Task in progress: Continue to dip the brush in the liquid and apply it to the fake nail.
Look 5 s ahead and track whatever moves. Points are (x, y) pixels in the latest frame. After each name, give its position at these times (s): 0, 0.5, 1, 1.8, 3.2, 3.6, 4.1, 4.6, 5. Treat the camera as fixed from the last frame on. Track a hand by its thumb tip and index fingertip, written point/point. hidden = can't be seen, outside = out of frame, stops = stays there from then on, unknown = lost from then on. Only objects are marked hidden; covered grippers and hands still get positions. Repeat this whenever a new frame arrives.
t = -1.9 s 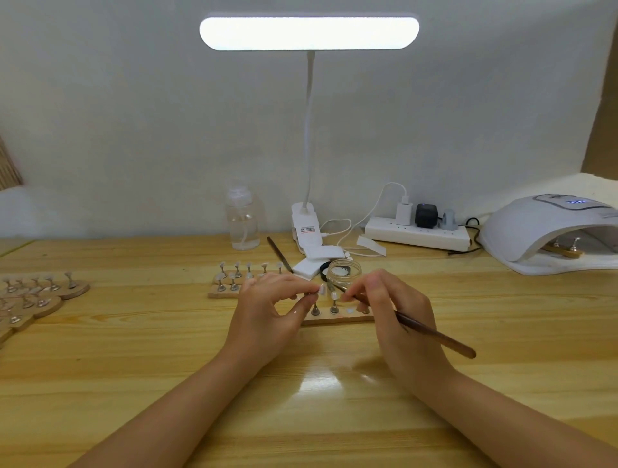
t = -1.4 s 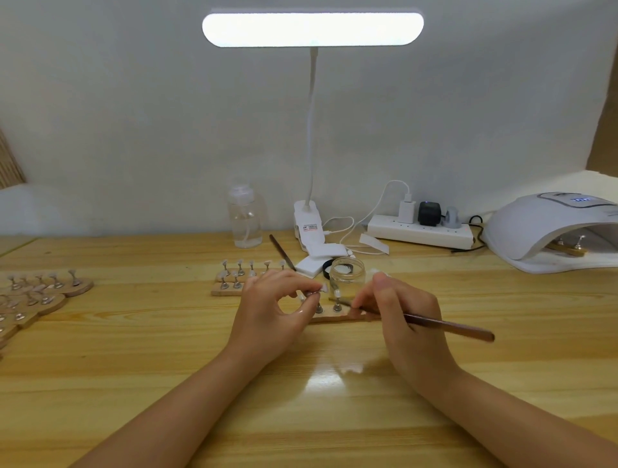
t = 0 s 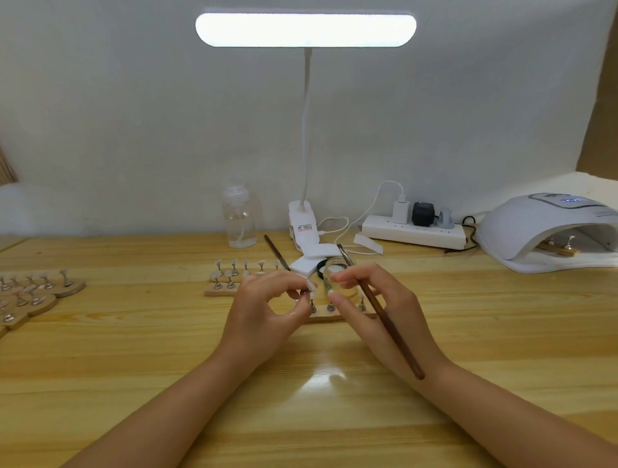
brown-handled nail brush: (380, 311) (369, 319) (382, 309) (386, 306) (368, 326) (419, 274) (372, 227) (363, 234) (394, 229)
fake nail on metal stand: (310, 288) (321, 297) (336, 290) (347, 303) hidden (345, 303) stops
fake nail on metal stand: (362, 304) (362, 304) (362, 304) (362, 304) (329, 299) (326, 292) (316, 288) stops
left hand: (315, 294)/(320, 289) (324, 304)/(334, 297) (334, 307)/(324, 253) (319, 311)/(313, 261) (338, 310)/(336, 290) (323, 300)/(329, 292) (315, 295)/(318, 287) stops
right hand: (328, 296)/(331, 277) (321, 300)/(326, 286) (333, 294)/(340, 282) (340, 301)/(346, 289) (322, 306)/(328, 296) (383, 247)/(360, 249) (333, 227)/(351, 243) (325, 237)/(352, 250) (365, 213)/(378, 240)

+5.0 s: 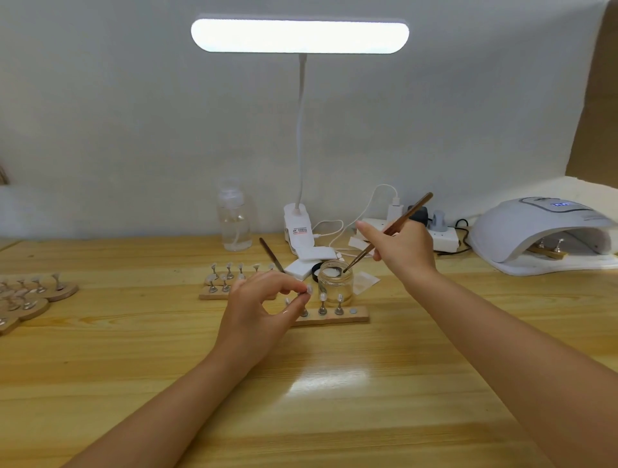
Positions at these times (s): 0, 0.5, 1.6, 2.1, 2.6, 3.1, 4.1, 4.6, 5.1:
brown-handled nail brush: (387, 233) (410, 259) (394, 312) (389, 312) (391, 311) (391, 318) (392, 314) stops
right hand: (359, 217)/(372, 243) (378, 233)/(368, 247) (348, 273)/(332, 305) (343, 268)/(329, 301) (353, 266)/(334, 290) (355, 275)/(328, 297) (351, 266)/(331, 301) (360, 273)/(331, 301) (356, 267)/(329, 301)

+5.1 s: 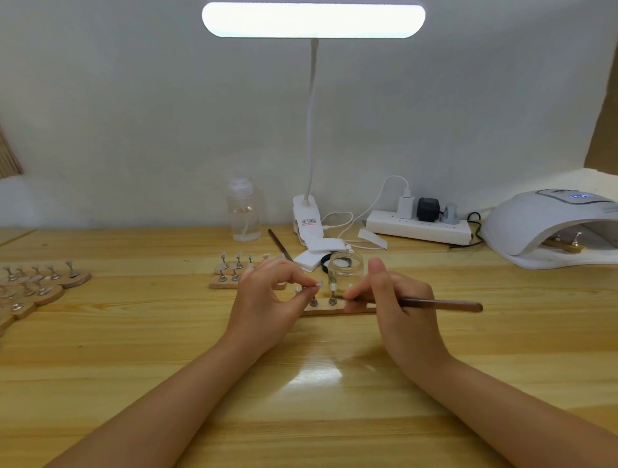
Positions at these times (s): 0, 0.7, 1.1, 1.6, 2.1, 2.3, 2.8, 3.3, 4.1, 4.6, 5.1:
brown-handled nail brush: (407, 302) (399, 303) (398, 303) (394, 303) (397, 301) (404, 301) (394, 305) stops
left hand: (319, 289)/(317, 287) (317, 288)/(314, 285) (316, 282)/(319, 272) (318, 287)/(320, 264) (320, 284)/(321, 267) (319, 285)/(320, 265) (317, 286)/(321, 270) (317, 284)/(323, 271) (316, 285)/(323, 276) stops
right hand: (369, 254)/(341, 289) (364, 266)/(338, 293) (362, 256)/(338, 295) (357, 255)/(335, 283) (363, 261)/(337, 279) (368, 252)/(341, 284) (352, 263)/(332, 297) (354, 261)/(334, 296) stops

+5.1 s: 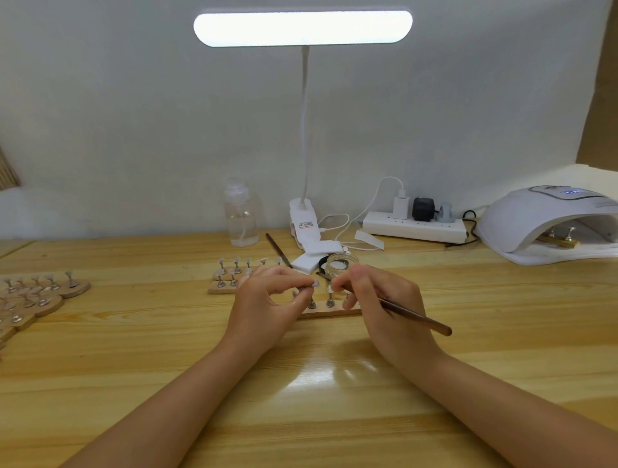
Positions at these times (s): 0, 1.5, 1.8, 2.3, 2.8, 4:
brown-handled nail brush: (385, 304) (381, 298) (358, 309) (387, 288) (392, 295) (383, 307)
fake nail on metal stand: (346, 300) (346, 300) (346, 300) (346, 300) (346, 300) (344, 286)
fake nail on metal stand: (315, 285) (316, 285) (321, 289) (355, 271) (363, 296) (358, 285)
wooden nail holder strip: (330, 310) (330, 310) (330, 310) (330, 310) (330, 310) (329, 296)
left hand: (314, 288)/(322, 279) (325, 293)/(326, 282) (325, 299)/(328, 278) (332, 304)/(323, 258) (322, 310)/(315, 264) (316, 301)/(314, 271)
right hand: (352, 263)/(330, 287) (340, 266)/(335, 261) (312, 299)/(321, 273) (349, 272)/(357, 255) (359, 289)/(367, 274) (377, 281)/(355, 269)

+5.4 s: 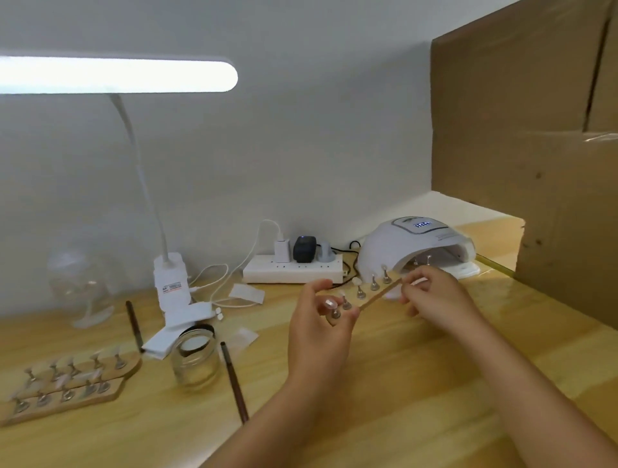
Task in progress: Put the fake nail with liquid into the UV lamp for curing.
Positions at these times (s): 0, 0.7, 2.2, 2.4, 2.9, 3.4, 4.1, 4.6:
fake nail on metal stand: (374, 282) (415, 274) (414, 273) (414, 272) (420, 275) (439, 274) hidden hidden
fake nail on metal stand: (385, 275) (424, 270) (422, 270) (422, 269) (430, 273) (453, 274) hidden hidden
wooden nail holder strip: (362, 295) (407, 285) (405, 286) (404, 285) (408, 288) (425, 284) (432, 262) (428, 263)
wooden nail holder strip: (421, 269) (428, 266) (502, 263) (501, 260) (513, 233) stops
left hand: (360, 306)/(340, 277) (403, 295)/(390, 278) (401, 295)/(384, 281) (401, 295)/(384, 281) (403, 297)/(385, 281) (412, 299)/(392, 266) (402, 305)/(386, 262) (400, 303)/(386, 262)
right hand: (401, 285)/(398, 282) (427, 265)/(433, 262) (480, 264)/(510, 281) (478, 264)/(501, 282) (473, 266)/(463, 262) (452, 278)/(447, 285) (446, 265)/(449, 262) (444, 255)/(452, 276)

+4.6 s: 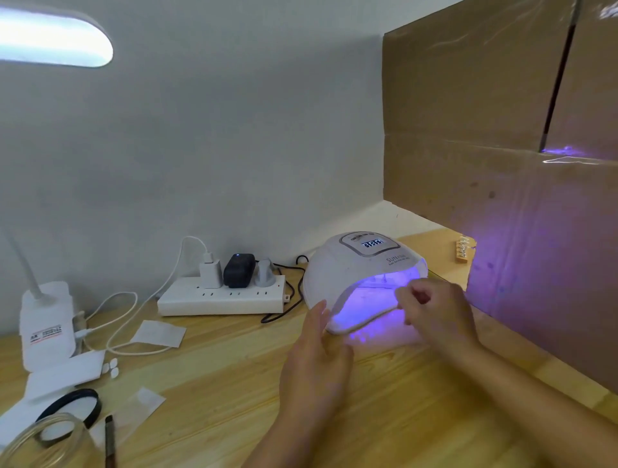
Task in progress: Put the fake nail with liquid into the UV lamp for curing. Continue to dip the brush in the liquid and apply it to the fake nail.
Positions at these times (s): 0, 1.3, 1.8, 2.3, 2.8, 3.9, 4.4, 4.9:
brown-handled nail brush: (110, 442) (110, 442) (110, 442) (110, 442) (110, 442) outside (153, 388) (162, 376)
left hand: (344, 344)/(329, 293) (307, 323)/(310, 311) (209, 313)/(214, 294) outside outside outside outside outside
right hand: (394, 286)/(402, 312) (294, 274)/(286, 285) (220, 343)/(209, 351) outside outside outside (88, 463)/(97, 391) (126, 333)/(65, 422)

